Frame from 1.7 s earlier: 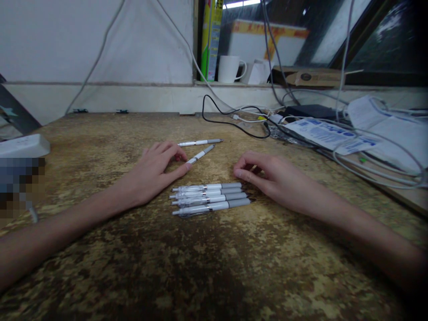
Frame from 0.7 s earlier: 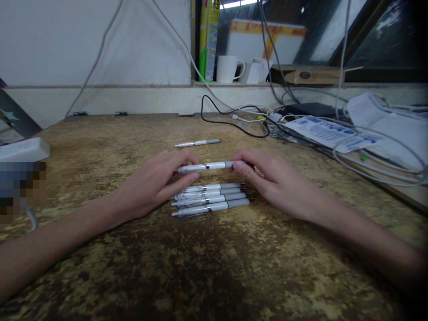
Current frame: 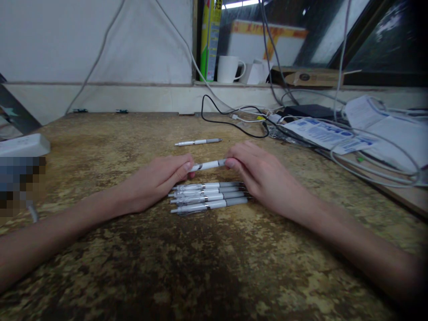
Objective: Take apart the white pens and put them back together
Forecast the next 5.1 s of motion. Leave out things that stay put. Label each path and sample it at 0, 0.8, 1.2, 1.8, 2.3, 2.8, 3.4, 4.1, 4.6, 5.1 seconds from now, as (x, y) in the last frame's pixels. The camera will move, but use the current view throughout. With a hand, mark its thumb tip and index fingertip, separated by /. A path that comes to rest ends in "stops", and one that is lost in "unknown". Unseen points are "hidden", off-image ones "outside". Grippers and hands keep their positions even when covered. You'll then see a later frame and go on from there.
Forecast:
gray pen grip section: (223, 162) (231, 164) (232, 166) (233, 168) (234, 167) (235, 167) (239, 168) (240, 168) (238, 167) (243, 157)
left hand: (195, 167)/(190, 181) (195, 173)/(202, 174) (195, 173)/(201, 174) (195, 174)/(199, 177) (196, 174)/(200, 178) (195, 173)/(198, 181) (195, 170)/(184, 187) (195, 169)/(185, 186) (194, 168)/(183, 186) (194, 168)/(202, 168)
right hand: (227, 162)/(230, 175) (222, 172)/(220, 175) (223, 170)/(218, 171) (223, 173)/(217, 171) (221, 173)/(217, 168) (223, 174)/(222, 170) (227, 174)/(227, 176) (224, 170)/(218, 165) (225, 171)/(220, 168) (230, 166)/(225, 160)

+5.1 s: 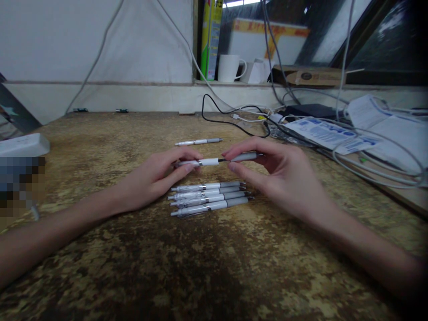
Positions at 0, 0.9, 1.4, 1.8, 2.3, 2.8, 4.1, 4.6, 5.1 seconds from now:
white pen with gray grip: (209, 162) (194, 156) (195, 158) (192, 155) (186, 145) (170, 142) (185, 153) (189, 156) (197, 168)
gray pen grip section: (245, 157) (265, 138) hidden hidden hidden (250, 155) (261, 147) (262, 147) (245, 160)
black ink refill: (221, 160) (217, 153) (218, 158) (216, 153) (216, 151) (207, 162) (219, 149) (220, 151) (216, 164)
left hand: (194, 168)/(203, 168) (181, 169)/(213, 152) (175, 169)/(214, 155) (176, 167)/(212, 148) (176, 157)/(190, 141) (169, 150)/(175, 147) (184, 157)/(188, 156) (186, 159)/(192, 162) (196, 174)/(200, 168)
right hand: (231, 166)/(226, 160) (252, 141)/(245, 141) (233, 154)/(233, 168) (241, 145)/(239, 164) (248, 140)/(244, 158) (235, 159)/(236, 164) (245, 148)/(245, 154) (245, 149)/(244, 152) (229, 166)/(229, 167)

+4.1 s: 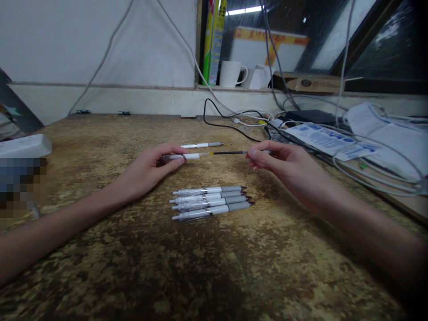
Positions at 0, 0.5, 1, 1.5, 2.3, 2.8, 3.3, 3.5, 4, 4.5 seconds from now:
white pen with gray grip: (187, 157) (191, 159) (199, 172) (200, 173) (198, 168) (199, 169) (203, 170) (204, 173) stops
gray pen grip section: (263, 152) (264, 153) (247, 165) (237, 176) (249, 156) (245, 160) (235, 166) (232, 170) (227, 176) (225, 174)
black ink refill: (221, 153) (222, 155) (217, 169) (219, 171) (216, 164) (217, 166) (216, 169) hidden hidden hidden
left hand: (186, 160)/(190, 159) (188, 162)/(193, 165) (198, 178)/(202, 172) (198, 180)/(202, 173) (197, 174)/(199, 170) (198, 175)/(201, 171) (198, 176)/(203, 173) (199, 181)/(205, 176) stops
right hand: (247, 153)/(247, 159) (247, 154)/(246, 157) (231, 170)/(230, 172) (233, 163)/(229, 177) (241, 156)/(237, 154) (234, 164)/(232, 161) (229, 173)/(223, 167) (226, 177)/(218, 172) (228, 169)/(221, 174) (229, 170)/(223, 169)

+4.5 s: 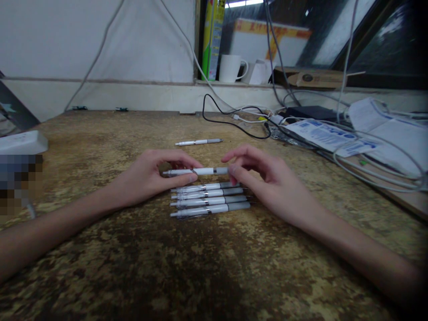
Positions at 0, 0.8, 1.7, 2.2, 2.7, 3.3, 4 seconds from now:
white pen with gray grip: (204, 171) (203, 171) (202, 173) (193, 149) (249, 150) (291, 148) (295, 145)
gray pen grip section: (223, 170) (227, 170) (222, 172) (168, 174) (227, 167) (270, 164) (272, 162)
left hand: (198, 178)/(203, 173) (198, 178)/(203, 171) (197, 181)/(197, 175) (200, 149)/(210, 164) (212, 171)/(217, 168) (210, 216)/(225, 185) (209, 217)/(226, 188)
right hand: (228, 167)/(221, 165) (233, 158)/(239, 187) (228, 166)/(245, 190) (237, 156)/(236, 169) (276, 121)/(256, 138) (324, 114)/(329, 122) (332, 108)/(334, 116)

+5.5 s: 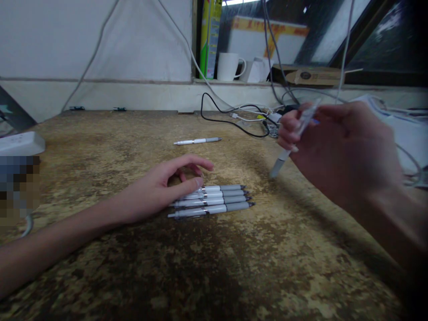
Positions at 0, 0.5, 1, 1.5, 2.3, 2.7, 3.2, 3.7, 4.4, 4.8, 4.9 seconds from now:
white pen with gray grip: (293, 139) (209, 189) (208, 179) (207, 185) stops
white pen with gray grip: (197, 141) (197, 141) (197, 141) (197, 141) (197, 141) (202, 131) (189, 153) (200, 160) stops
gray pen grip section: (277, 167) (247, 172) (226, 176) (229, 182) hidden hidden hidden hidden hidden hidden hidden
gray pen grip section: (212, 139) (212, 139) (212, 139) (212, 139) (212, 139) (215, 131) (215, 143) (216, 160) (217, 155) (220, 155) (222, 153)
left hand: (204, 181)/(213, 171) (210, 195)/(214, 186) (191, 167)/(190, 173) (191, 178)/(197, 184) (178, 146)/(184, 148) (202, 134)/(198, 136) (180, 155)/(181, 160) (194, 164)/(190, 170) (190, 162)/(187, 174) (196, 156)/(195, 173) (202, 163)/(203, 166)
right hand: (316, 99)/(304, 123) (218, 187)/(219, 188) (234, 171)/(232, 177) (236, 169)/(239, 179) (242, 150)/(247, 166) (245, 145)/(241, 145) (202, 154)/(199, 160) (203, 166)/(206, 163) (208, 163)/(206, 160) (214, 162)/(212, 163) (215, 161)/(213, 163)

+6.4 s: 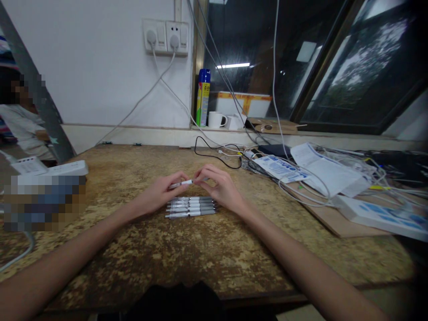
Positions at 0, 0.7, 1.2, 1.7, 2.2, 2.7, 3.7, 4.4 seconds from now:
white pen with gray grip: (187, 183) (178, 176) (176, 178) (171, 172) (171, 174) stops
gray pen grip section: (203, 180) (208, 169) (211, 169) (215, 168) (217, 167) hidden hidden hidden
black ink refill: hidden (189, 174) (188, 176) (200, 165) (196, 166) (196, 167) (197, 163) (197, 171)
left hand: (189, 185)/(189, 187) (182, 179)/(192, 175) (182, 180)/(191, 176) (178, 174)/(179, 171) (176, 174)/(179, 174) stops
right hand: (197, 184)/(195, 186) (202, 173)/(200, 172) (202, 171)/(201, 180) (216, 162)/(215, 173) (210, 169)/(210, 170) (212, 164)/(211, 174) (212, 165)/(212, 170) (213, 164)/(213, 176)

